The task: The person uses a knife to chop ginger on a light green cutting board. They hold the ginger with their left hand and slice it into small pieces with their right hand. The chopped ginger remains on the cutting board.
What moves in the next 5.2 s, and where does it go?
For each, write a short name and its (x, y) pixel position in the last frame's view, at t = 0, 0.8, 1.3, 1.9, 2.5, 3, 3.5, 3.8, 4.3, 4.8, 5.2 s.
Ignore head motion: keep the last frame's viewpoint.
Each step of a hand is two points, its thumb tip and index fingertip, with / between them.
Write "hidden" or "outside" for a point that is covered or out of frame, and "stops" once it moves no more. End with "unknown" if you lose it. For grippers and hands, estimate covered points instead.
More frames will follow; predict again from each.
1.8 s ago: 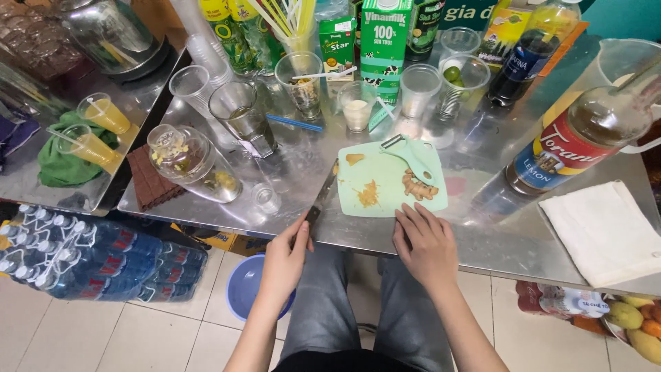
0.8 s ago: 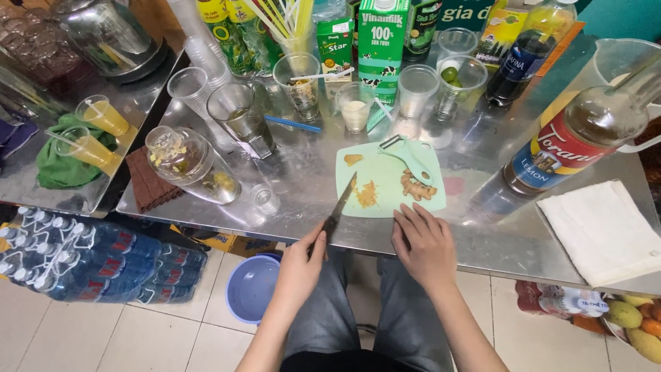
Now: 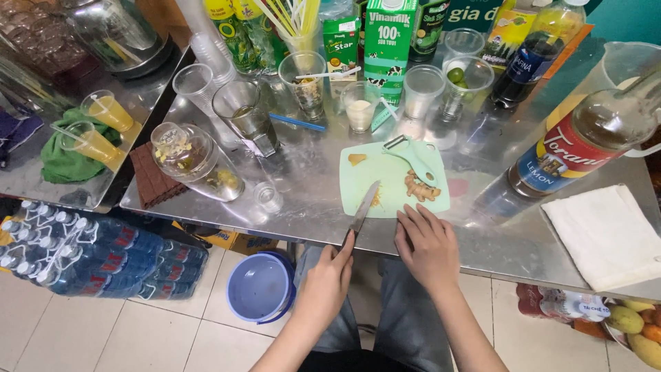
left hand: (351, 263)/(353, 233) (349, 263)/(349, 233) (345, 251)/(345, 225) (348, 239)/(351, 221) (343, 240)/(346, 220) (345, 246)/(347, 222) (348, 251)/(350, 223) (348, 250)/(351, 223) (346, 254)/(348, 223) (346, 247)/(348, 222) (343, 244)/(347, 218)
right hand: (401, 226)/(399, 214) (400, 227)/(399, 213) (401, 227)/(400, 214) (388, 227)/(387, 204) (356, 232)/(359, 194) (355, 236)/(360, 199) stops

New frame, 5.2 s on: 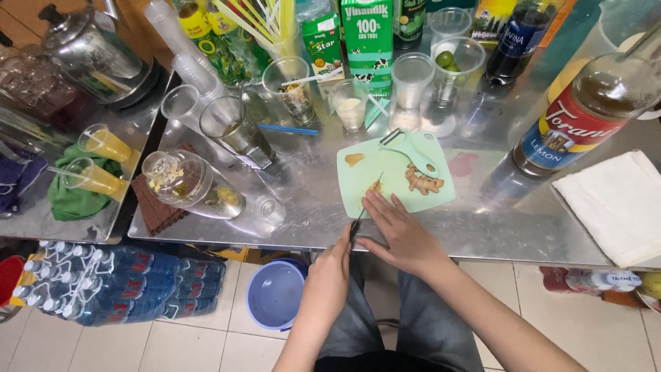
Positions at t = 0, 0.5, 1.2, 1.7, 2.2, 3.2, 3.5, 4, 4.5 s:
right hand: (359, 243)/(362, 199) (356, 257)/(355, 204) (355, 252)/(355, 201) (354, 261)/(353, 205) (354, 256)/(357, 204) stops

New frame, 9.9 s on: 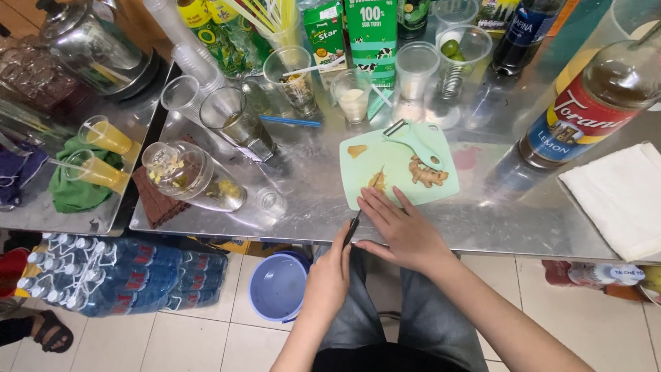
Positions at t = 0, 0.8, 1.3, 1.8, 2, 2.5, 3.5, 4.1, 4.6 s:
right hand: (358, 246)/(358, 198) (358, 244)/(359, 198) (358, 242)/(360, 199) (358, 244)/(360, 199) (360, 241)/(361, 193) (374, 224)/(373, 181) (373, 224)/(369, 183) stops

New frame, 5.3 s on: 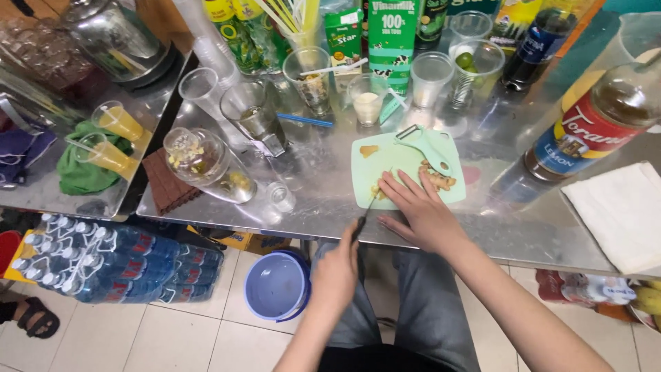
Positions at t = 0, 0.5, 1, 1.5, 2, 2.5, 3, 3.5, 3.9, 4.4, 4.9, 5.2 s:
black-handled knife: (368, 209) (369, 212) (371, 210) (373, 212) (375, 209) (374, 207) (373, 209) (371, 209) (369, 208) (358, 197) (364, 205) (370, 209)
left hand: (357, 247)/(356, 223) (358, 250)/(357, 224) (356, 246)/(358, 222) (360, 247)/(360, 221) (360, 244)/(363, 221) (359, 242)/(362, 221) (356, 242)/(359, 220) (356, 241)/(358, 221) (355, 244)/(355, 218) (344, 238)/(344, 218) (351, 231)/(354, 220) (355, 239)/(357, 223)
right hand: (380, 222)/(378, 182) (381, 223)/(380, 182) (383, 217)/(383, 183) (384, 217)/(384, 183) (384, 215)/(386, 180) (383, 214)/(388, 178) (383, 217)/(386, 178) (381, 219)/(383, 179) (382, 219)/(384, 176) (387, 210)/(392, 171) stops

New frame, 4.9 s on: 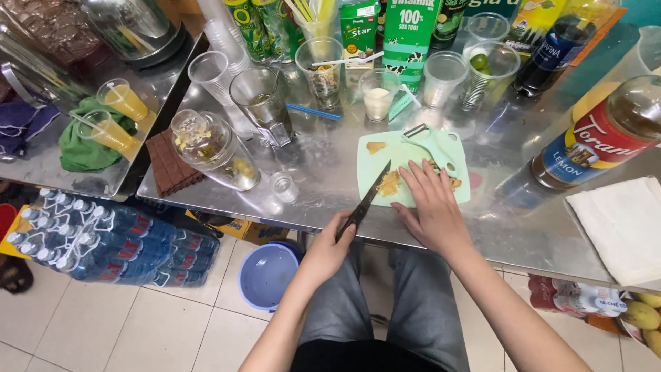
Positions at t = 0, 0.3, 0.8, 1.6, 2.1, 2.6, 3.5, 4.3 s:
left hand: (354, 225)/(357, 214) (357, 233)/(359, 217) stops

